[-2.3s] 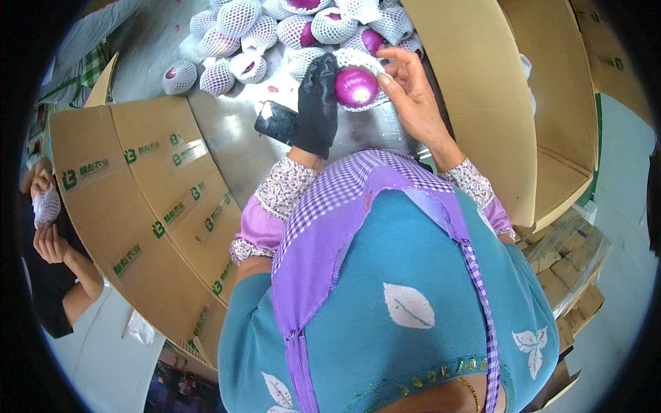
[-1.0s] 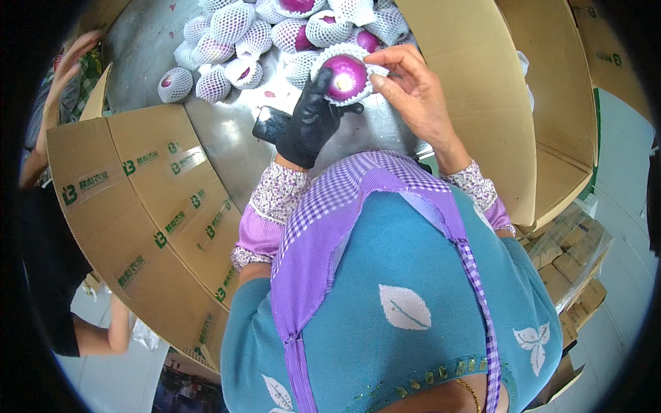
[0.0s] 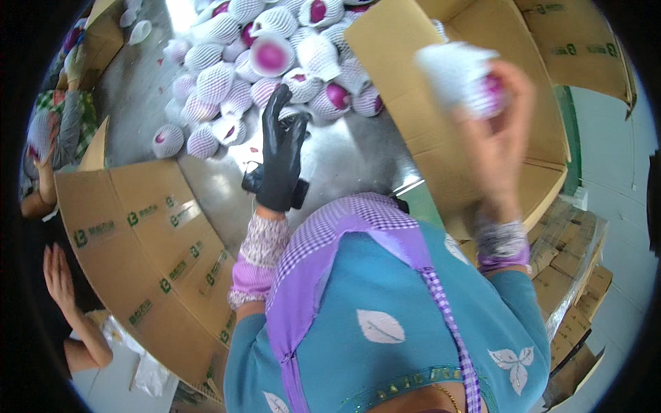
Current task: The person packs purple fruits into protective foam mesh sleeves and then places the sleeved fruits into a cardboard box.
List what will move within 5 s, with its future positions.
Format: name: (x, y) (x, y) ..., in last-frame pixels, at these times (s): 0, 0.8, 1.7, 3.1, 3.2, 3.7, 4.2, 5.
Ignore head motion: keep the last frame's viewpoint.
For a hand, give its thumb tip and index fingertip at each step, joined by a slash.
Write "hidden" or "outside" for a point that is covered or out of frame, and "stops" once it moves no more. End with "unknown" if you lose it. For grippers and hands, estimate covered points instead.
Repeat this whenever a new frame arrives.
purple fruit in white foam sleeve: (301, 85) (290, 87) (302, 130) (335, 110) (332, 111) (304, 129) (286, 129) (319, 118)
left hand: (302, 121)/(287, 94) (281, 85)/(280, 82) (270, 127)/(288, 114) (292, 138)/(283, 110) (293, 134)/(279, 101) (285, 133)/(289, 111) (254, 135)/(283, 115) (309, 135)/(284, 104)
right hand: (454, 107)/(489, 62) (383, 113)/(371, 70) (338, 100)/(329, 100) (358, 89)/(320, 95) (355, 90)/(320, 96) (328, 130)/(326, 93) (346, 102)/(332, 89) (341, 104)/(324, 98)

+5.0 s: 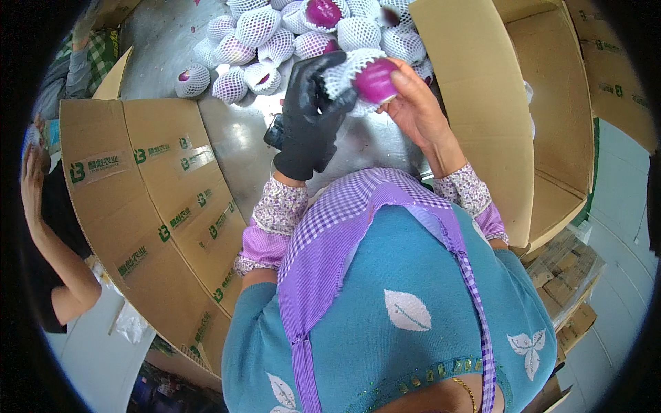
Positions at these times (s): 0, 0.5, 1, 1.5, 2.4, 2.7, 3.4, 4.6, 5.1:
purple fruit in white foam sleeve: (370, 81) (370, 86) (388, 66) (556, 46) hidden hidden hidden hidden hidden
purple fruit in white foam sleeve: hidden hidden hidden (322, 82) (361, 90) (333, 100) (379, 78) (360, 97) (321, 95)
left hand: (358, 95)/(337, 57) (342, 89)/(342, 76) (356, 101)/(351, 86) (324, 100)/(315, 79) (367, 111)/(352, 66) (293, 97)/(320, 80) (352, 109)/(354, 68) (349, 111)/(351, 80) (281, 99)/(332, 79)
right hand: (396, 72)/(377, 62) (375, 86)/(375, 59) (385, 76)/(403, 48) (591, 80)/(578, 57) (385, 76)/(384, 76) (390, 70)/(372, 68) (370, 108)/(386, 58) (351, 122)/(364, 76) (389, 86)/(377, 71)

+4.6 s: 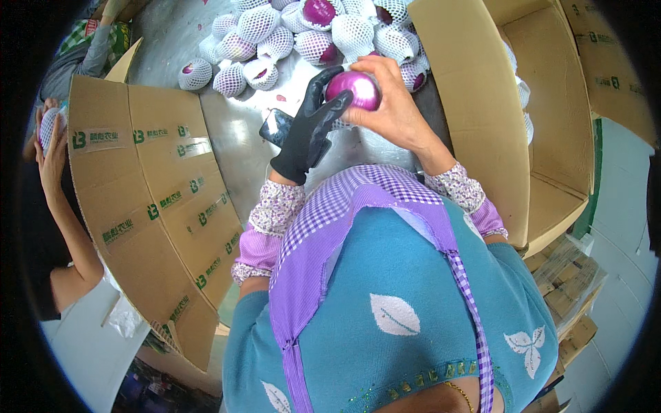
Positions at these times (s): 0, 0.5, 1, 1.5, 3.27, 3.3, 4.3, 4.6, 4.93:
purple fruit in white foam sleeve: (353, 92) (315, 89) (341, 95) (364, 74) (540, 88) (540, 92) (521, 69) stops
large purple fruit in white foam sleeve: (365, 67) (365, 67) (365, 67) (365, 67) (365, 67) (365, 67) (355, 86) (347, 86) (331, 87)
left hand: (340, 102)/(343, 73) (274, 89)/(324, 71) (333, 106)/(330, 72) (324, 77)/(326, 67) (312, 83)/(305, 73) (316, 81)/(308, 71) (362, 96)/(346, 63) (341, 86)/(335, 67) (304, 82)/(329, 70)
right hand: (341, 112)/(355, 67) (378, 77)/(368, 64) (369, 90)/(364, 81) (355, 100)/(387, 41) (545, 80)/(549, 80) (543, 84)/(546, 84) (379, 74)/(377, 65) (372, 78)/(381, 71) (397, 69)/(394, 71)

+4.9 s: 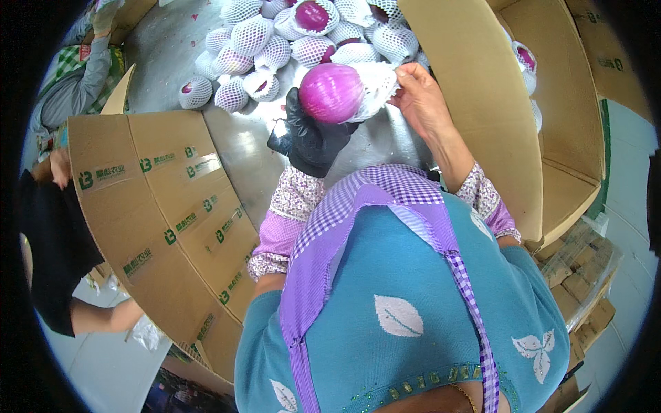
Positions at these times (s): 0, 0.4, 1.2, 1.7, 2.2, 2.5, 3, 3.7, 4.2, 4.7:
large purple fruit in white foam sleeve: (335, 93) (338, 87) (389, 73) (363, 90) (339, 91) (351, 97) (350, 86) (387, 75) (389, 76) (483, 76)
left hand: (306, 93)/(330, 76) (296, 86)/(336, 69) (347, 105)/(340, 64) (360, 103)/(329, 55) (283, 94)/(324, 72) (307, 101)/(337, 75) (358, 108)/(319, 58) (344, 81)/(343, 72) (354, 110)/(349, 106) (385, 130)/(388, 113)
right hand: (399, 69)/(396, 71) (404, 70)/(391, 45) unknown

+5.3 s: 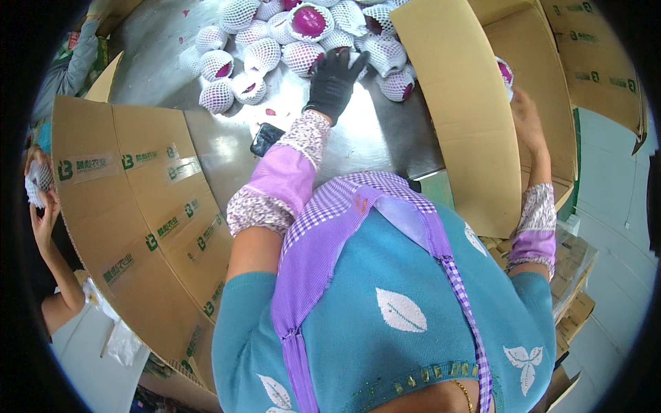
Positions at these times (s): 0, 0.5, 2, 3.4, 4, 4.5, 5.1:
purple fruit in white foam sleeve: (346, 62) (348, 100) (352, 96) (359, 105) (330, 92) (362, 99) (486, 101)
left hand: (350, 81)/(363, 51) (327, 95)/(336, 78) (332, 97)/(335, 76) (340, 107)/(342, 82) (290, 90)/(327, 79) (340, 101)/(335, 80) (382, 136)/(379, 89)
right hand: (506, 106)/(513, 88) (355, 112)/(366, 83) (347, 130)/(358, 73) (364, 123)/(377, 77) (398, 83)/(385, 80) (383, 83)/(390, 83) (471, 126)/(507, 83)

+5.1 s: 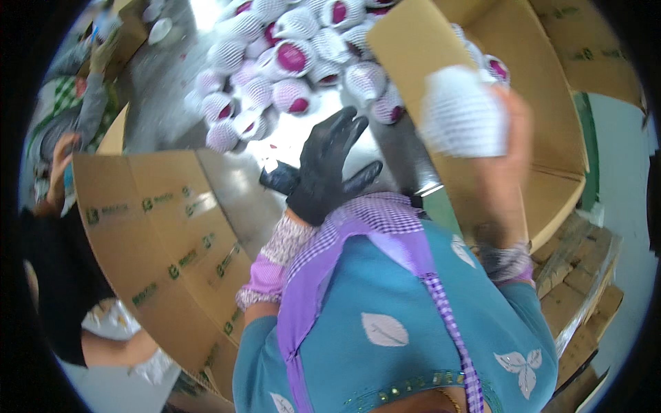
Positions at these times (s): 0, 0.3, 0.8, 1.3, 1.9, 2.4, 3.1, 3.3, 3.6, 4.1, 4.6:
purple fruit in white foam sleeve: (464, 112) (514, 65) hidden hidden hidden hidden hidden hidden hidden hidden hidden
purple fruit in white foam sleeve: (292, 96) (292, 96) (299, 100) (338, 118) hidden hidden hidden hidden hidden hidden hidden
pile of foam-sleeved purple fruits: (289, 58) (289, 58) (289, 58) (289, 58) (294, 31) (291, 38) (291, 29) (279, 29) (285, 32) (277, 50) (272, 63)
purple fruit in white foam sleeve: hidden hidden hidden hidden hidden hidden hidden hidden hidden (382, 92) (399, 119)
left hand: (373, 162)/(359, 117) (312, 115)/(282, 88) (319, 110)/(280, 90) (352, 137)/(331, 102) (322, 92)/(322, 62) (213, 73)/(192, 65) (318, 108)/(312, 79) (310, 107)/(307, 81) (301, 90)/(300, 70) (279, 87)/(273, 61) (329, 140)/(312, 115)
right hand: (456, 139)/(488, 84) (511, 60)/(523, 55) (438, 146)/(434, 100) (397, 109)/(417, 102) (359, 80)/(376, 64) (280, 92)/(311, 60) (395, 59)/(402, 58) (369, 49)/(387, 44) (345, 50)/(372, 40) (321, 73)/(341, 46) (389, 128)/(404, 99)

